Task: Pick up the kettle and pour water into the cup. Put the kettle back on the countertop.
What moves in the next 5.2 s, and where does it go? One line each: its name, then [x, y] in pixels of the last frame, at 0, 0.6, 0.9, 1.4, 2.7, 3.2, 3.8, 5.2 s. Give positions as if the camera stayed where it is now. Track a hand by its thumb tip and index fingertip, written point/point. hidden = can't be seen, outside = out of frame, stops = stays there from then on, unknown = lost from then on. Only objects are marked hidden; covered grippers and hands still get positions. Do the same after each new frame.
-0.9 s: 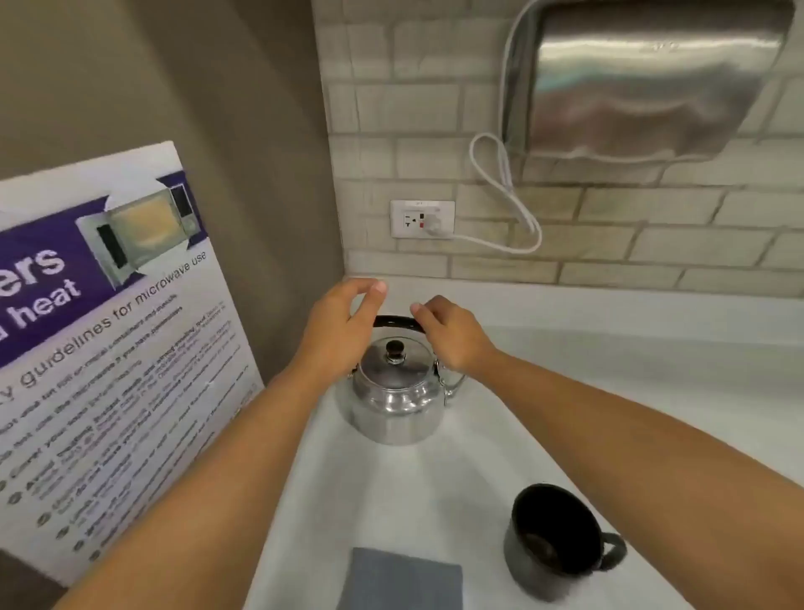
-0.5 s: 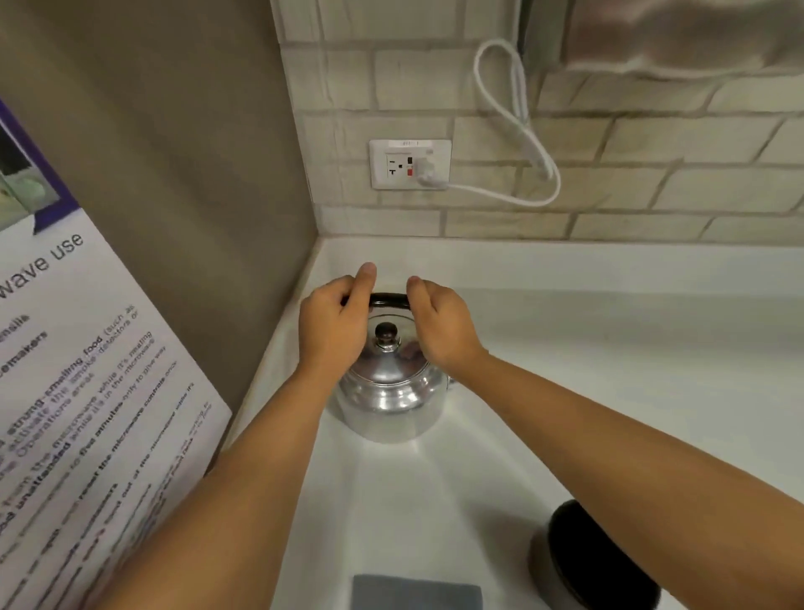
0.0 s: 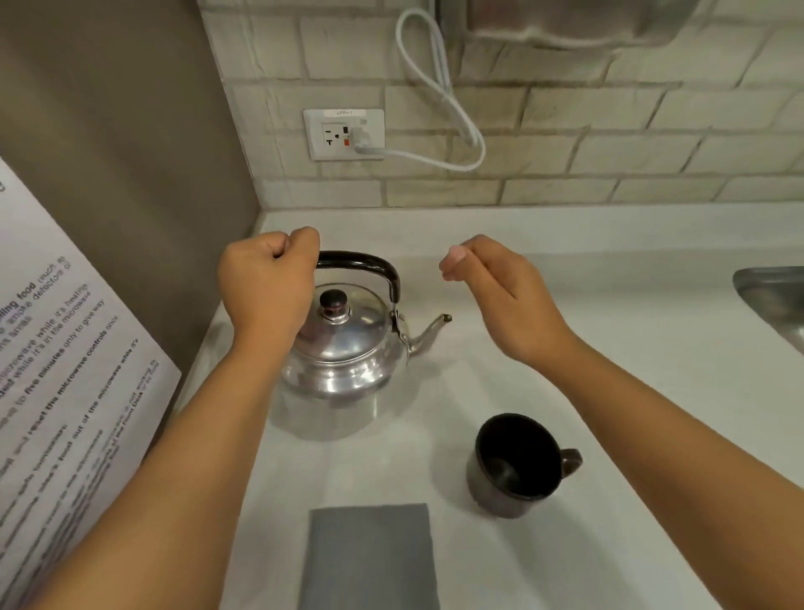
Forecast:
silver kettle with black handle: [342, 352] [396, 528] [400, 543] [425, 484] [439, 470] [440, 470] [407, 453] [332, 331]
left hand: [302, 241]/[292, 281] [342, 341]/[319, 384] [361, 326]/[341, 377] [411, 287]/[391, 333] [474, 242]/[444, 289] [444, 270]/[420, 310] [353, 261]/[335, 307] [298, 247]/[311, 244]
right hand: [458, 248]/[442, 271] [554, 429]/[560, 472] [554, 427]/[567, 469] [551, 417]/[568, 463] [553, 417]/[560, 460] [553, 417]/[562, 459] [549, 418]/[564, 464] [351, 245]/[353, 245]

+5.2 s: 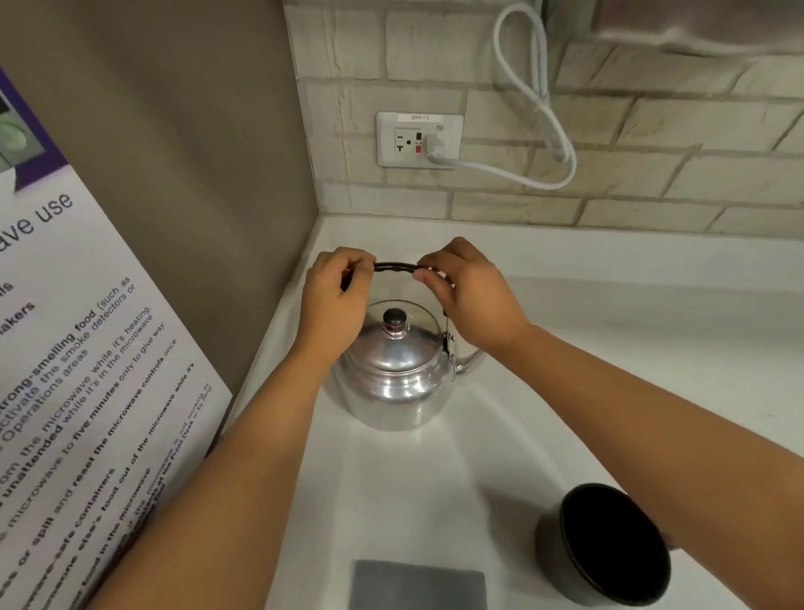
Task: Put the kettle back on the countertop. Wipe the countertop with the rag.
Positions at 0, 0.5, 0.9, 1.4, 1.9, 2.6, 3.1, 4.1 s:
gray folded rag: [418, 589] [418, 589] [418, 589] outside [407, 518] outside [752, 571] outside
left hand: [362, 263]/[376, 261] [373, 275]/[373, 286] [385, 279]/[387, 276] outside/[420, 559] [453, 550]/[432, 482] outside [499, 608]/[479, 539] [499, 600]/[460, 519]
right hand: [421, 267]/[421, 265] [417, 283]/[425, 289] [448, 289]/[442, 268] outside/[700, 578] outside/[676, 586] outside [717, 597]/[717, 527] outside/[715, 594]

